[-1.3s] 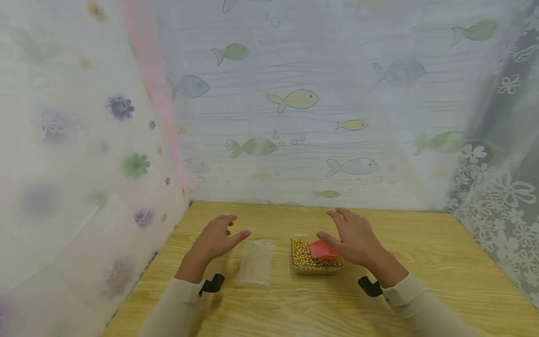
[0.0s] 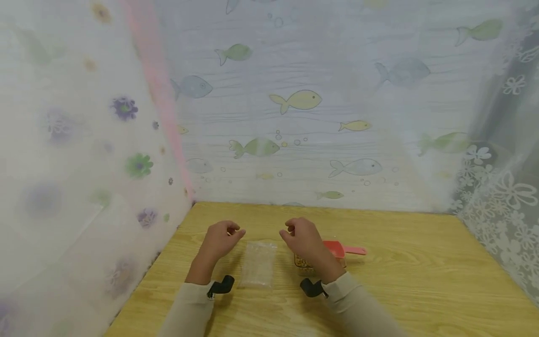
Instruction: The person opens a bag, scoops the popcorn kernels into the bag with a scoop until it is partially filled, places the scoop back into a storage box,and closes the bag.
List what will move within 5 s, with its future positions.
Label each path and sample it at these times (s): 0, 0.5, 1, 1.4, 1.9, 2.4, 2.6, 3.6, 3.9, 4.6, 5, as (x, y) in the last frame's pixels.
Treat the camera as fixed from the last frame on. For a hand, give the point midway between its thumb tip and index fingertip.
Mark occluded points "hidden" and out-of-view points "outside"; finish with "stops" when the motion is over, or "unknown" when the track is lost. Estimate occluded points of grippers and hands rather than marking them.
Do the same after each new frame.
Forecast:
left hand: (241, 230) (244, 237) (245, 243) (246, 249) (247, 249) (245, 245) (244, 244) (238, 238) (237, 236) (241, 232) (249, 230)
right hand: (279, 228) (269, 234) (267, 238) (266, 251) (266, 252) (267, 252) (268, 249) (266, 237) (264, 237) (268, 237) (276, 236)

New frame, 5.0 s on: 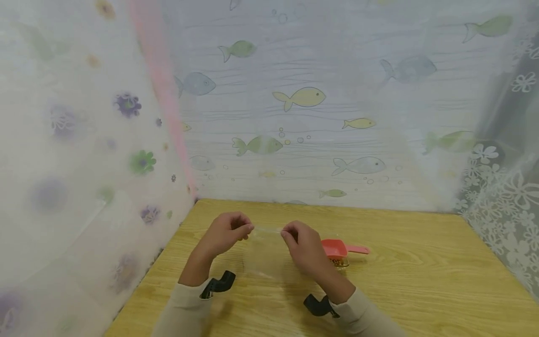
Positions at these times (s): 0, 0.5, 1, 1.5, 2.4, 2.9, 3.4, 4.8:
clear plastic zip bag: (264, 255) (274, 254) (274, 255) (276, 257) (283, 265) (284, 265) (284, 264) (284, 274)
left hand: (251, 227) (262, 224) (275, 229) (275, 231) (281, 245) (280, 248) (283, 247) (279, 259)
right hand: (279, 234) (288, 232) (288, 234) (282, 242) (282, 247) (285, 247) (283, 245) (283, 260)

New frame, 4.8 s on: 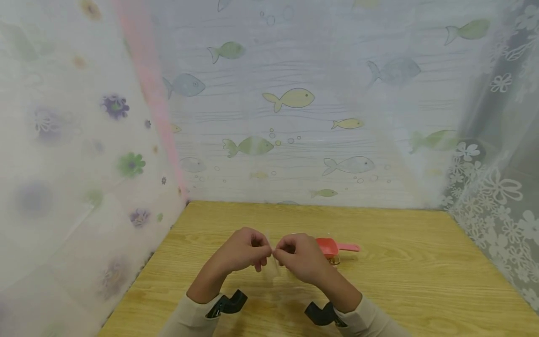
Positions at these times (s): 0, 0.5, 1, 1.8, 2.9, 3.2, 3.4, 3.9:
left hand: (268, 253) (269, 256) (267, 257) (256, 248) (265, 244) (259, 250) (260, 253) (264, 251)
right hand: (272, 255) (272, 256) (272, 257) (282, 249) (285, 249) (286, 249) (285, 250) (282, 246)

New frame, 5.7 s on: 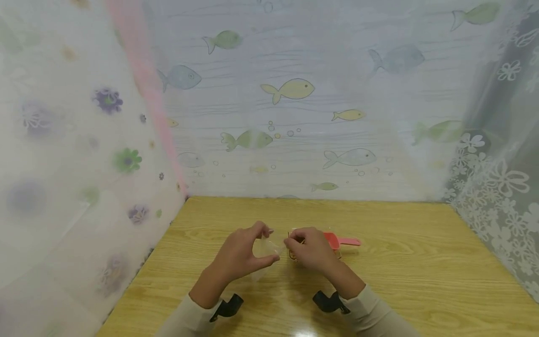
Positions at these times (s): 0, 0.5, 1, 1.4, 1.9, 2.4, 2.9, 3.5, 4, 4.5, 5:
clear plastic zip bag: (269, 257) (268, 256) (267, 252) (265, 253) (268, 249) (268, 247) (267, 249) (265, 248) stops
red plastic scoop: (333, 242) (333, 242) (333, 242) (333, 242) (323, 240) (323, 241) (323, 241) (322, 229) (323, 225) (323, 231) (319, 233)
left hand: (272, 248) (273, 245) (272, 239) (274, 239) (270, 237) (267, 240) (262, 239) stops
right hand: (285, 245) (313, 230) (345, 222) (351, 223) (347, 236) (348, 239) (348, 238) (344, 220) (345, 213) (344, 217) (342, 221)

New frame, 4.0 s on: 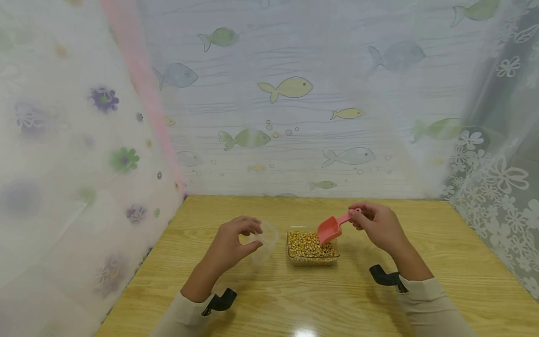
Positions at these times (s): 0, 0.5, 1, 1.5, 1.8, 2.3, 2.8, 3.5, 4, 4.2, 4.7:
red plastic scoop: (334, 227) (332, 232) (327, 234) (325, 238) (323, 238) (322, 239) (322, 238) (319, 233) (308, 232) (301, 230) (293, 230)
scoopful of popcorn kernels: hidden hidden hidden hidden hidden hidden (310, 241) (309, 235) (297, 233) (292, 232) (284, 234)
right hand: (346, 212) (345, 216) (343, 220) (340, 233) (337, 237) (336, 239) (337, 239) (335, 234) (325, 231) (320, 229) (311, 228)

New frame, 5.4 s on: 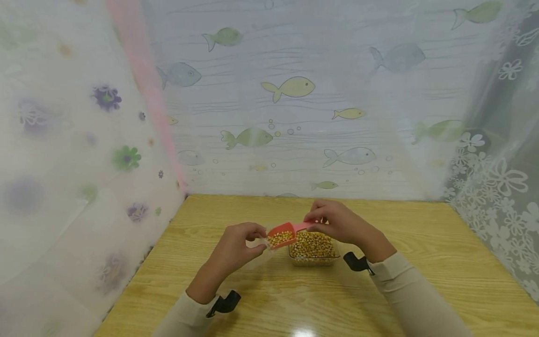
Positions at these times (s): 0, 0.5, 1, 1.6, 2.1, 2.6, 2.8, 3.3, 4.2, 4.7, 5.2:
red plastic scoop: (287, 233) (285, 234) (283, 232) (282, 231) (284, 230) (292, 225) (296, 225) (313, 233) (335, 232) (337, 233) (332, 236)
scoopful of popcorn kernels: (280, 239) (280, 239) (274, 242) (257, 267) stops
right hand: (304, 229) (299, 229) (297, 227) (293, 227) (298, 225) (310, 222) (317, 223) (332, 231) (352, 230) (353, 230) (349, 232)

